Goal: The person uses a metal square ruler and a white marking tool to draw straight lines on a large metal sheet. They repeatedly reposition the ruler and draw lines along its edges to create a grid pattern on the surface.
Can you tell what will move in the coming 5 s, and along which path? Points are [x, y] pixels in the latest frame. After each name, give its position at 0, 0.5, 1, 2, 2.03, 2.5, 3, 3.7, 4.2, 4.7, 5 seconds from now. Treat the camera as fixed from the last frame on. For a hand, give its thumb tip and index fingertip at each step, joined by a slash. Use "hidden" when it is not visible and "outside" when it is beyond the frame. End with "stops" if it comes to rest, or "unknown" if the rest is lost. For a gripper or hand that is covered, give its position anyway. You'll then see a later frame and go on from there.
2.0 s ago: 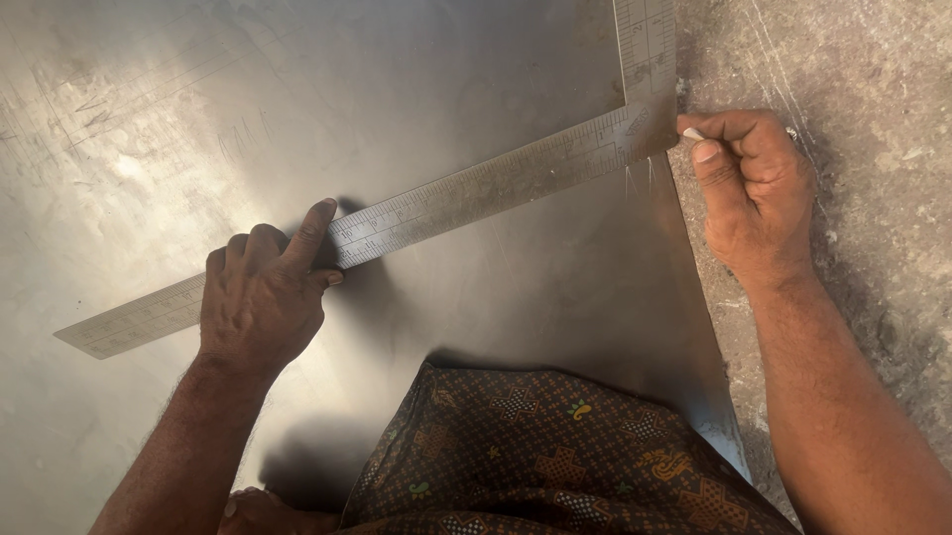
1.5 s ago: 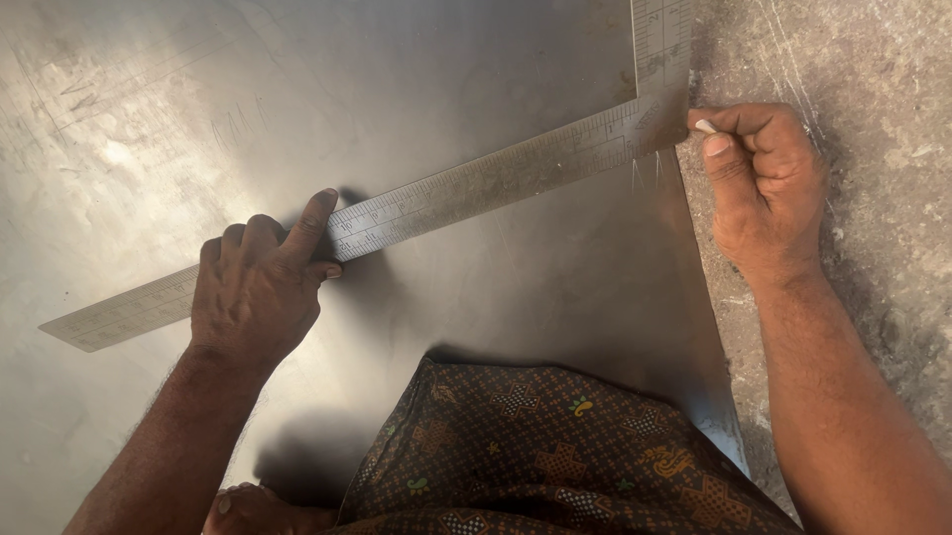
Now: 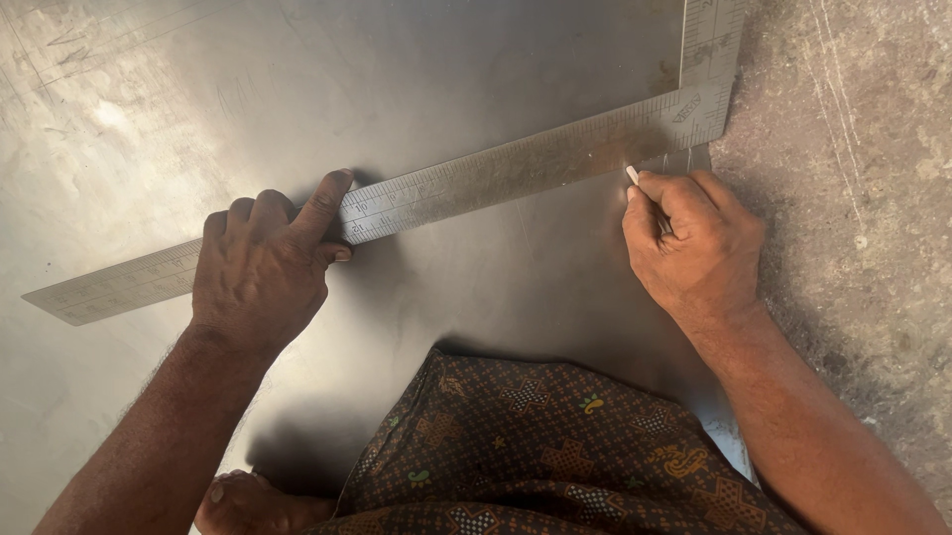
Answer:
L-shaped metal square ruler: [485, 177] [480, 177] [482, 174] [425, 190] [426, 189] [431, 195] [436, 195] [416, 194] [444, 182] [421, 185] [387, 183]
white chalk marking stick: [634, 175] [629, 213] [641, 164] [674, 156] [665, 163] [488, 156] [495, 145] [514, 128] [526, 116] [524, 95] [530, 80]
left hand: [344, 251]/[338, 178] [345, 246]/[342, 174] [348, 246]/[346, 175] [262, 262]/[234, 198] [262, 262]/[236, 195] [265, 261]/[231, 202] [268, 250]/[226, 215] [273, 247]/[252, 181] [313, 233]/[279, 183] [288, 249]/[246, 184] [151, 279]/[98, 228]
right hand: [638, 188]/[641, 187] [639, 205]/[659, 221] [652, 176]/[656, 169] [673, 184]/[673, 157] [664, 190]/[665, 160] [507, 210]/[495, 157] [513, 206]/[500, 147] [499, 211]/[514, 167] [531, 171]/[529, 138] [518, 186]/[530, 124] [517, 174]/[535, 114]

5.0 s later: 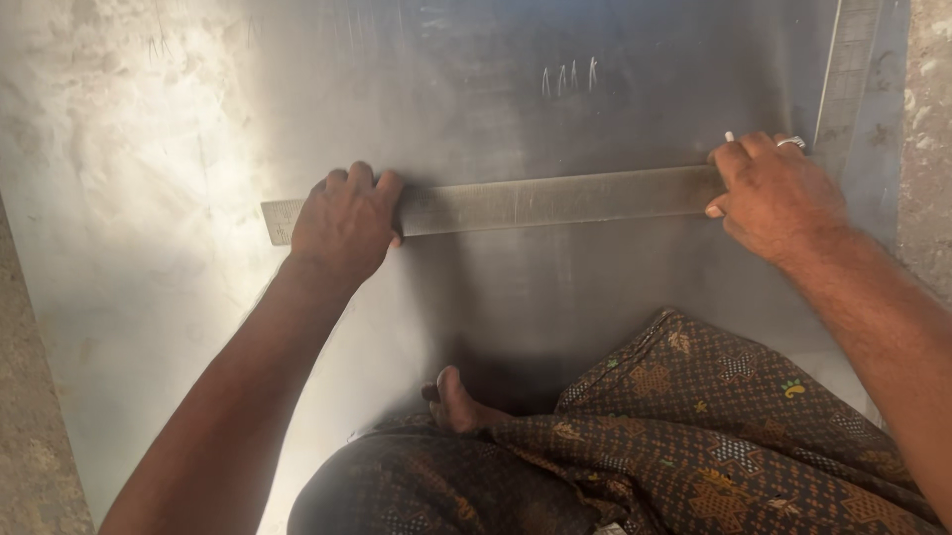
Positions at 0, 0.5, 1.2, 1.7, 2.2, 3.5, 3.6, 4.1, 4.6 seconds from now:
L-shaped metal square ruler: [602, 196] [620, 186] [623, 178] [687, 150] [669, 163] [631, 177] [632, 180] [628, 177] [636, 177]
white chalk marking stick: [730, 138] [746, 132] [616, 230] hidden hidden [616, 252] [617, 234] [624, 209] [605, 234]
left hand: [398, 238]/[379, 192] [398, 222]/[372, 194] [399, 217]/[376, 192] [398, 212]/[382, 176] [389, 213]/[367, 180] [406, 218]/[381, 188] stops
right hand: [703, 208]/[725, 165] [706, 199]/[736, 151] [615, 242]/[616, 237] [511, 299]/[515, 294] [564, 258]/[568, 247] [627, 254]/[622, 255] [622, 242]/[622, 237] [625, 217]/[628, 226] [607, 245]/[608, 239]

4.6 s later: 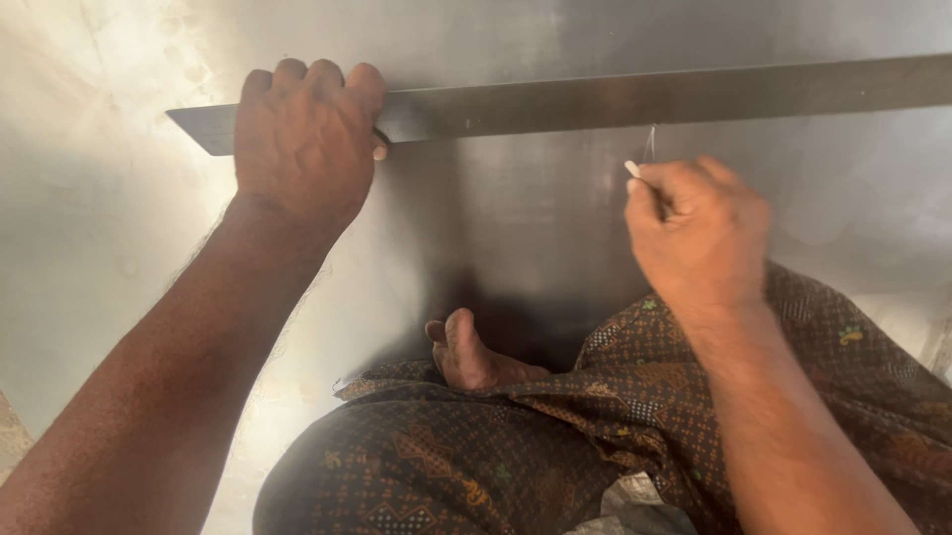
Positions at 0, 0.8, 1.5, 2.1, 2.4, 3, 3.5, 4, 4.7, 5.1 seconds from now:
L-shaped metal square ruler: [678, 95] [670, 89] [663, 99] [660, 97] [658, 97] [663, 93] [660, 92] [661, 100] stops
white chalk marking stick: [634, 169] [635, 137] [629, 189] [639, 137] [630, 157] [627, 139] [623, 139] [627, 143] [671, 176] [687, 173]
right hand: [636, 183]/[637, 176] [634, 152]/[636, 160] [646, 193]/[642, 196] [645, 151]/[646, 157] [643, 165]/[640, 166] [634, 155]/[632, 161] [639, 165]/[633, 173] [634, 157]/[633, 155] [683, 183]/[688, 177] [695, 185]/[699, 178]

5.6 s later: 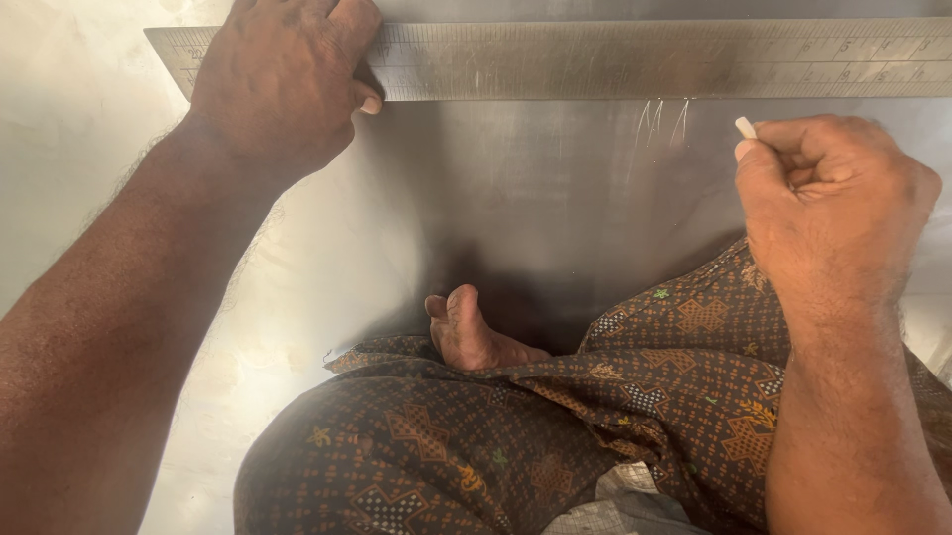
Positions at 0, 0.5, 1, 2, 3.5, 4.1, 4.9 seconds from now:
L-shaped metal square ruler: [699, 59] [699, 56] [689, 52] [689, 56] [362, 54] [368, 53] [477, 70]
white chalk marking stick: [747, 129] [682, 123] [636, 103] [641, 106] outside [682, 3] [630, 94]
left hand: [378, 95]/[355, 33] [382, 90]/[354, 34] [381, 93]/[349, 30] [385, 94]/[354, 41] [179, 96]/[132, 23] [179, 84]/[134, 4] [307, 96]/[271, 32]
right hand: [757, 139]/[761, 138] [690, 139]/[692, 130] [645, 121]/[640, 132] [649, 123]/[649, 128] outside [680, 7]/[674, 13] [637, 118]/[650, 97]

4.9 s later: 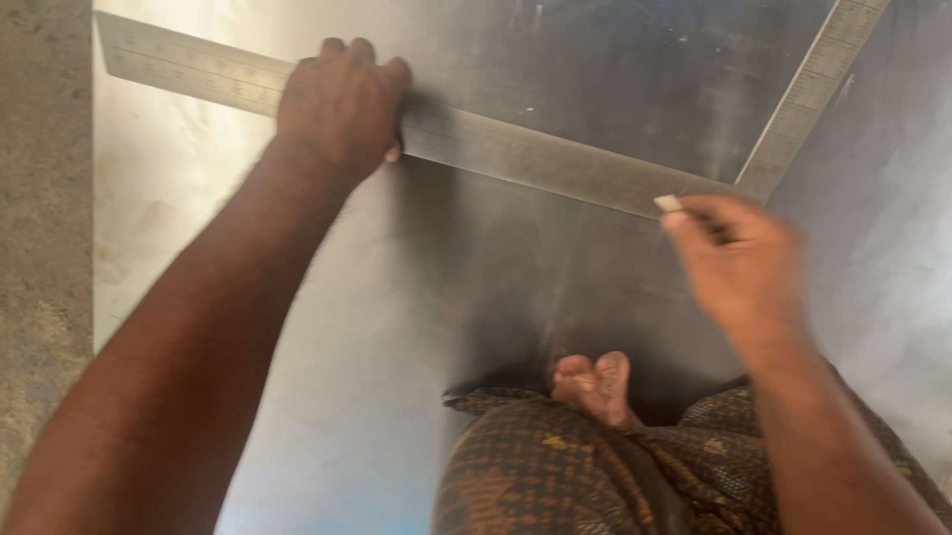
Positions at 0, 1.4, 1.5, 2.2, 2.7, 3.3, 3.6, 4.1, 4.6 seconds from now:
L-shaped metal square ruler: [543, 160] [562, 141] [561, 138] [549, 143] [549, 144] [562, 146] stops
white chalk marking stick: [668, 204] [554, 180] [553, 176] [557, 181] [538, 205] [545, 182] [543, 180] [538, 196] [542, 177]
left hand: [396, 150]/[382, 95] [432, 109]/[431, 79] [431, 107]/[430, 82] [432, 121]/[431, 91] [427, 131]/[438, 71] [424, 133]/[446, 72] [437, 123]/[441, 97] [435, 117]/[435, 98] [440, 123]/[440, 88]
right hand: [673, 223]/[680, 209] [561, 191]/[562, 196] [558, 187]/[560, 190] [566, 196]/[567, 194] [545, 214]/[552, 208] [550, 194]/[552, 196] [550, 191]/[551, 194] [548, 206]/[552, 203] [544, 187]/[549, 191]

